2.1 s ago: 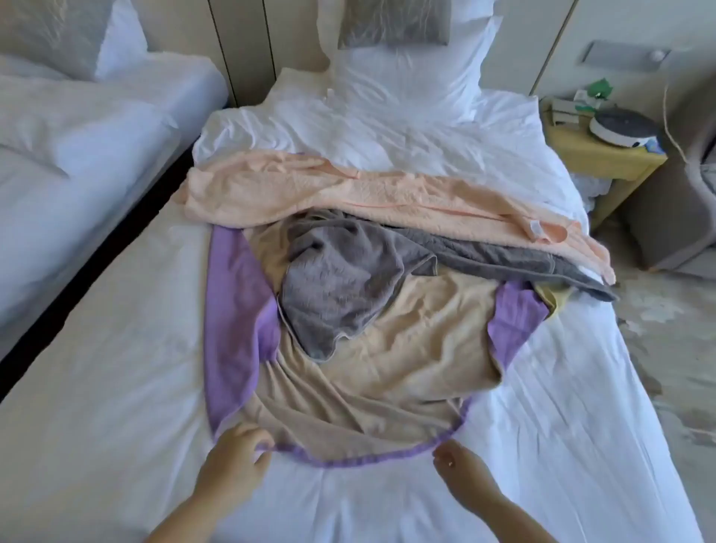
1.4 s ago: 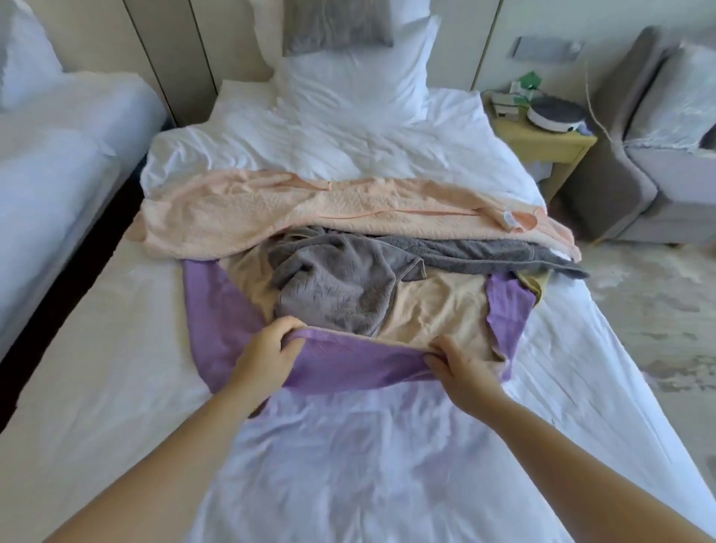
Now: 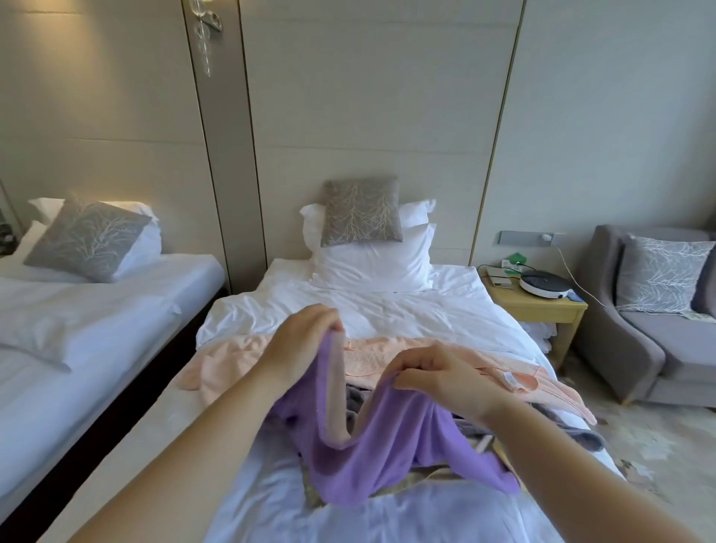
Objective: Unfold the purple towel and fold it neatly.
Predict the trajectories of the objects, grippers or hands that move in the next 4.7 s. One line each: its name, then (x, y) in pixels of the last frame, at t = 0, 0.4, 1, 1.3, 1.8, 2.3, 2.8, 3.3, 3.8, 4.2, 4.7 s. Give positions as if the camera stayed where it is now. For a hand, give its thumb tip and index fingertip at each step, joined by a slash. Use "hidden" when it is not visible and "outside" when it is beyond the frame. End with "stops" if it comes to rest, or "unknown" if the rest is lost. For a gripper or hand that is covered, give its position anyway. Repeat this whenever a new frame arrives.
purple towel with yellow and beige parts: (375, 442) (375, 427) (356, 400) (353, 356) (310, 354) (312, 356) (323, 367) (321, 355) (370, 416) (344, 415) (348, 413)
left hand: (336, 320)/(339, 336) (379, 361)/(374, 327) (331, 325)/(324, 338) (306, 241)/(323, 224) (288, 220)/(309, 218) (266, 206)/(286, 206) (292, 210)/(297, 227) (222, 220)/(240, 219) (389, 340)/(387, 342) (356, 309)/(370, 297) (367, 307)/(381, 300)
right hand: (392, 381)/(378, 386) (374, 352)/(356, 343) (353, 322)/(356, 327) (357, 302)/(350, 305) (312, 255)/(303, 259) (349, 308)/(361, 306) (344, 355)/(337, 341) (380, 333)/(390, 334) (385, 331)/(387, 328) (409, 321)/(414, 332) (369, 321)/(372, 321)

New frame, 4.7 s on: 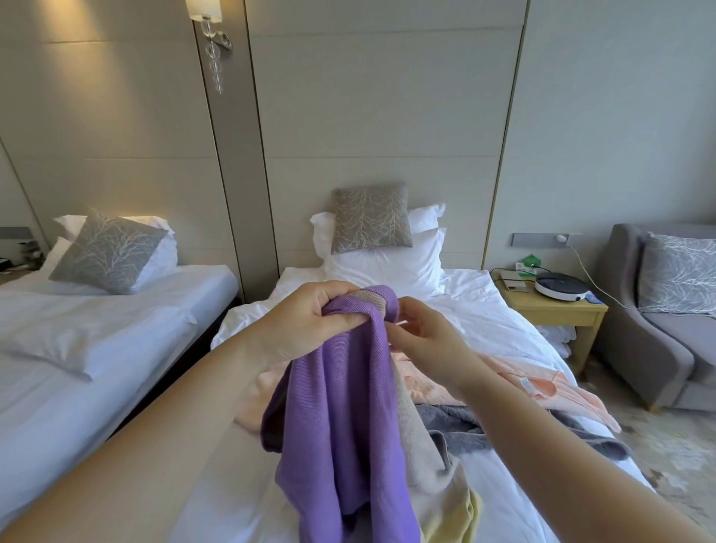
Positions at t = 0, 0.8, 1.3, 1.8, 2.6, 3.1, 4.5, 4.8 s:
purple towel with yellow and beige parts: (352, 420) (346, 395) (342, 391) (360, 425) (374, 419) (367, 416) (368, 423) (368, 432)
left hand: (369, 313)/(383, 305) (359, 251)/(374, 247) (274, 293)/(304, 278) (375, 312)/(384, 307) (378, 302)/(387, 301) (355, 304)/(366, 303) (369, 313)/(378, 316) (384, 308)/(395, 313)
right hand: (372, 327)/(376, 326) (370, 359)/(374, 338) (413, 298)/(422, 306) (386, 358)/(387, 347) (377, 324)/(372, 325) (413, 355)/(422, 349) (415, 329)/(403, 331) (384, 326)/(396, 307)

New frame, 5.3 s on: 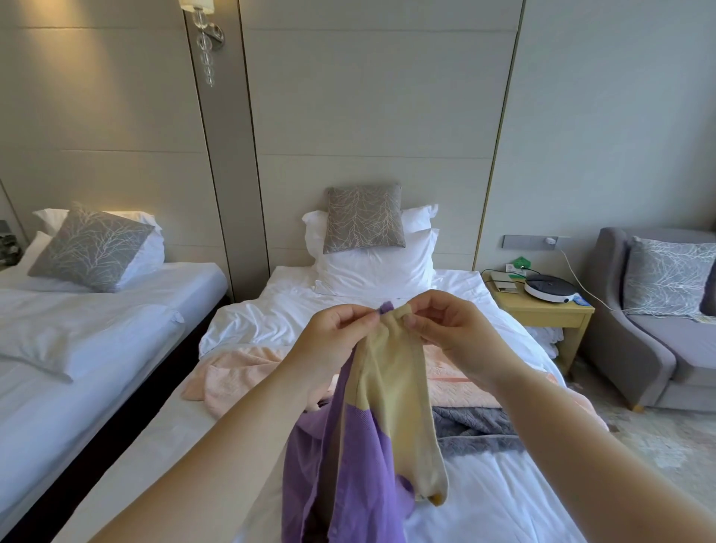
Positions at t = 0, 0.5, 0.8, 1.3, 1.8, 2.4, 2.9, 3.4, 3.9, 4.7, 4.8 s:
purple towel with yellow and beige parts: (364, 437) (363, 436) (353, 434) (331, 410) (299, 401) (324, 431) (301, 365) (326, 375) (324, 373) (326, 385) (330, 384)
left hand: (379, 313)/(387, 317) (382, 314)/(386, 304) (377, 316)/(371, 304) (313, 250)/(321, 246) (213, 239)/(218, 244) (384, 313)/(380, 308) (287, 204)/(283, 203) (357, 205)/(358, 201) (345, 213)/(344, 207) (364, 229)/(359, 220) (364, 228)/(359, 220)
right hand: (403, 320)/(404, 317) (388, 324)/(390, 317) (370, 325)/(372, 324) (348, 376)/(349, 369) (358, 331)/(366, 340) (387, 302)/(384, 319) (414, 239)/(413, 244) (354, 287)/(366, 291) (394, 321)/(400, 326) (352, 289)/(380, 287) (369, 296)/(380, 287)

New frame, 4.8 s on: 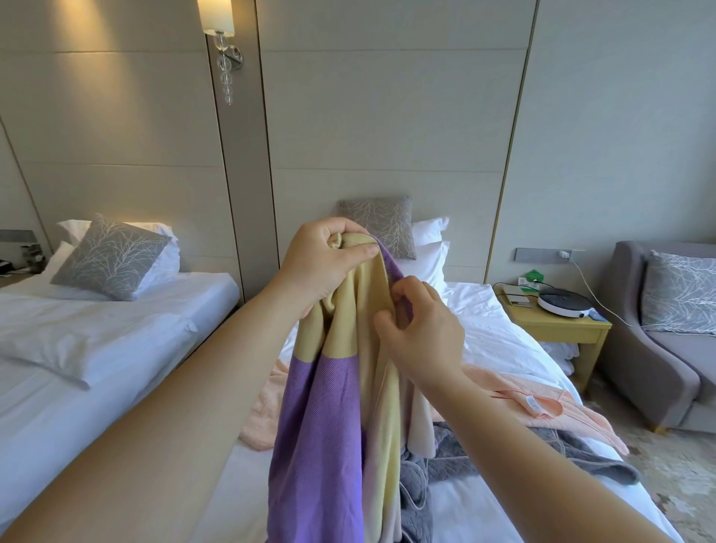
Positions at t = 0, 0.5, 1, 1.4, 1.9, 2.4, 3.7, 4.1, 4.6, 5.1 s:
purple towel with yellow and beige parts: (345, 397) (338, 383) (361, 430) (354, 411) (355, 355) (363, 402) (398, 440) (396, 424) (395, 426) (421, 470)
left hand: (379, 244)/(375, 236) (341, 217)/(337, 213) (411, 305)/(395, 324) (396, 292)/(393, 286) (334, 190)/(333, 187) (335, 263)/(323, 253) (427, 326)/(445, 322) (400, 278)/(403, 290) (355, 287)/(372, 286) (468, 373)/(472, 356)
right hand: (383, 310)/(395, 302) (395, 355)/(396, 367) (388, 307)/(384, 318) (408, 358)/(406, 345) (433, 239)/(429, 250) (446, 294)/(437, 299) (445, 323)/(433, 334) (472, 362)/(482, 370) (482, 365)/(493, 372) (460, 371)/(473, 372)

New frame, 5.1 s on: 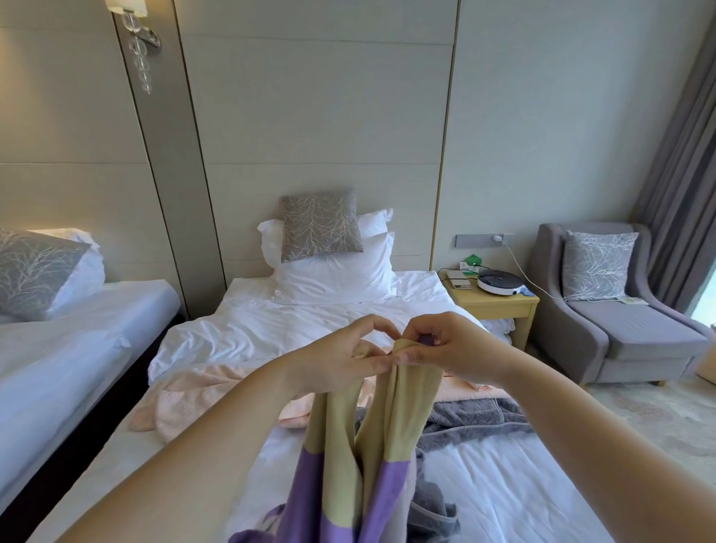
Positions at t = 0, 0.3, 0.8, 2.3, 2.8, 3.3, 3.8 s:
purple towel with yellow and beige parts: (358, 459) (361, 459) (352, 440) (335, 477) (314, 413) (331, 382) (330, 431)
left hand: (398, 359)/(402, 341) (406, 373)/(395, 374) (370, 340)/(354, 339) (357, 329)/(360, 325) (313, 232)/(315, 218) (261, 206)/(260, 192) (217, 254)/(216, 243)
right hand: (392, 357)/(404, 356) (397, 360)/(406, 358) (396, 344)/(400, 335) (352, 335)/(366, 324) (346, 336)/(345, 328) (345, 331)/(348, 322) (442, 476)/(457, 451)

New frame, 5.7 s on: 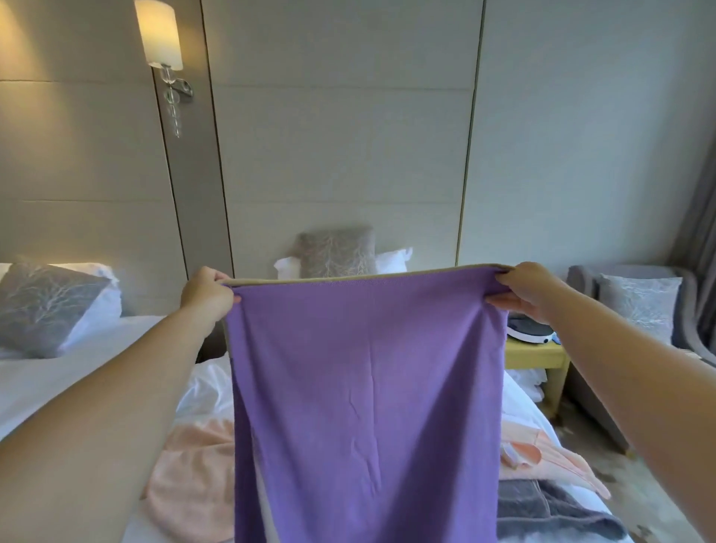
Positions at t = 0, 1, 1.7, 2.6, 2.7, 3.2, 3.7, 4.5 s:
purple towel with yellow and beige parts: (367, 409) (339, 495) outside outside outside outside outside outside
gray towel: (543, 509) (543, 509) (543, 509) (543, 509) (543, 509) (543, 509) (421, 541) (416, 463)
left hand: (230, 298)/(229, 287) (133, 509)/(138, 483) unknown
right hand: (494, 280)/(494, 278) outside unknown

